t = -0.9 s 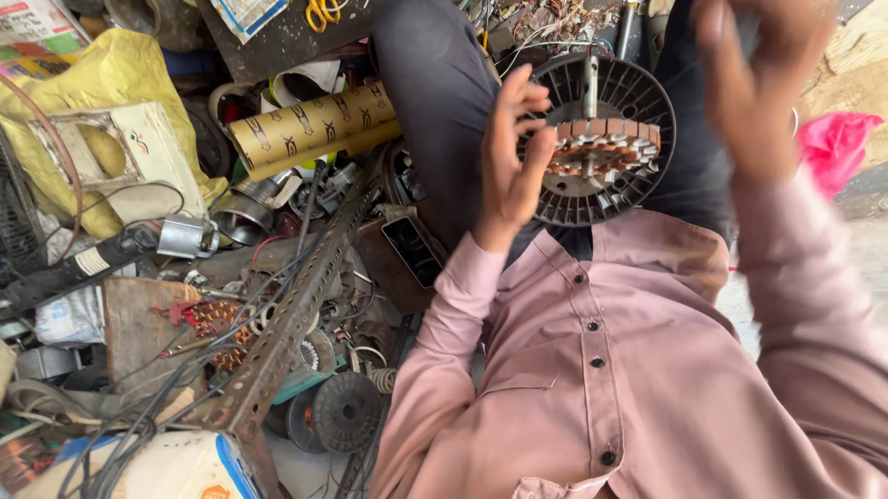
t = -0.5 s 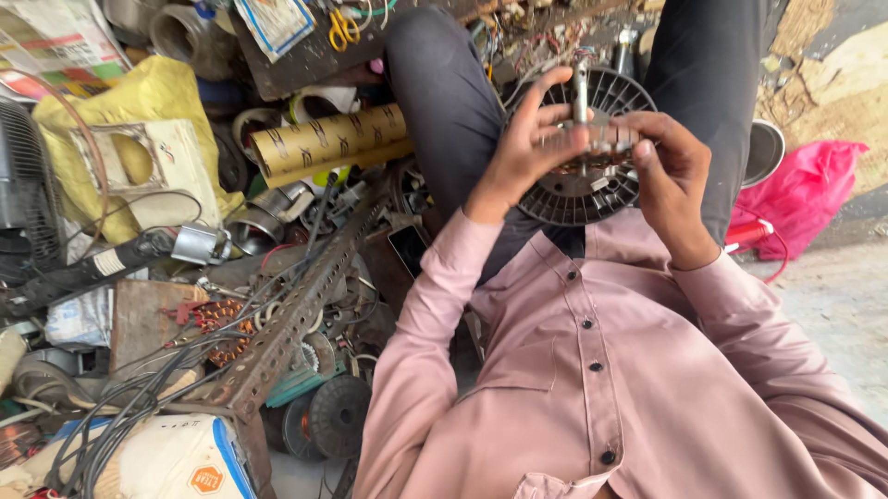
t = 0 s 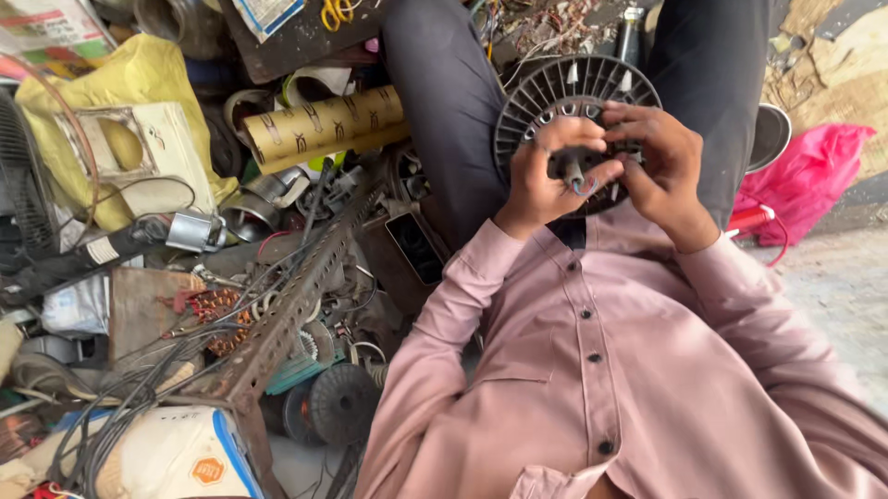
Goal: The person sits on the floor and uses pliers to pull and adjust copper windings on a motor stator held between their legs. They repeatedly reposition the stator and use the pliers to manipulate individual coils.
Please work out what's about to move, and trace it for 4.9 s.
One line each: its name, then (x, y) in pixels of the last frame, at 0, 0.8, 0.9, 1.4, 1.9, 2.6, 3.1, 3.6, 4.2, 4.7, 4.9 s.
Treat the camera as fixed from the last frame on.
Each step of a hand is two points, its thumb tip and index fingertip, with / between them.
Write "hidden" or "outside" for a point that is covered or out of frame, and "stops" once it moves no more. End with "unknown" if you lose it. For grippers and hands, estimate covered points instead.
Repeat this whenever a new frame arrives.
motor stator with copper windings: (576, 150) (538, 178) stops
pliers with yellow and red handles: hidden outside outside (638, 25) (665, 183) (661, 179) (574, 247) (554, 269) (584, 253) (596, 255) (595, 252)
left hand: (621, 179)/(584, 138) (552, 108)/(547, 68) (543, 104)/(543, 66) outside (582, 233)/(560, 179) (601, 296)/(550, 237) (510, 221)/(580, 224) (522, 225)/(590, 231) (551, 238)/(609, 241) (582, 253)/(617, 233) (579, 248)/(611, 224)
right hand: (625, 162)/(614, 142) outside outside (653, 76)/(700, 31) (652, 225)/(664, 199) (659, 253)/(659, 215) (595, 295)/(625, 285) (653, 247)/(656, 234) (583, 263)/(587, 259) (608, 255)/(613, 244) (603, 250)/(609, 241)

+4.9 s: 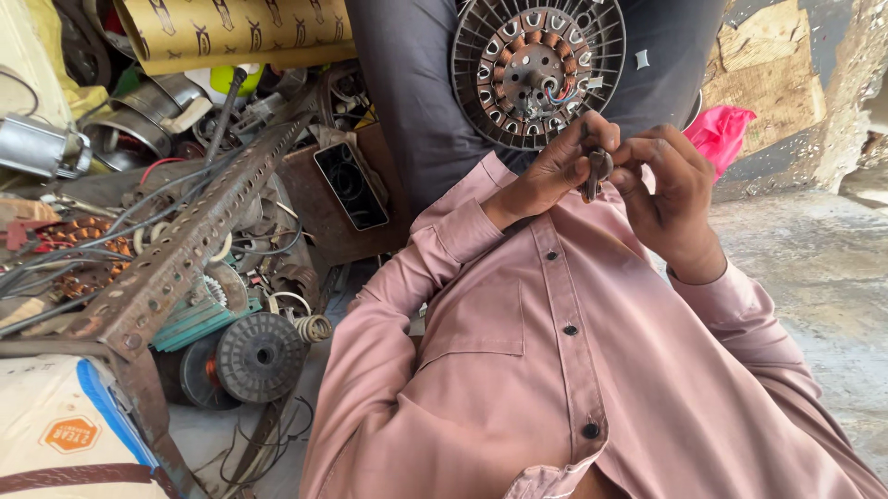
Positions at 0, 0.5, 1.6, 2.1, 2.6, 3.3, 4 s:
pliers with yellow and red handles: (597, 169) (597, 170) (625, 135) (630, 154) (645, 153) (660, 126) (635, 148)
left hand: (582, 164)/(610, 144) (582, 161)/(609, 146) (584, 98)/(606, 97) (534, 120)/(504, 86) (566, 97)/(556, 5) (572, 88)/(542, 4) (567, 111)/(547, 26)
right hand: (609, 165)/(619, 155) (610, 169)/(621, 153) (628, 190)/(643, 175) (665, 196)/(662, 181) (683, 195)/(690, 187) (708, 158)/(695, 143) (680, 189)/(658, 150)

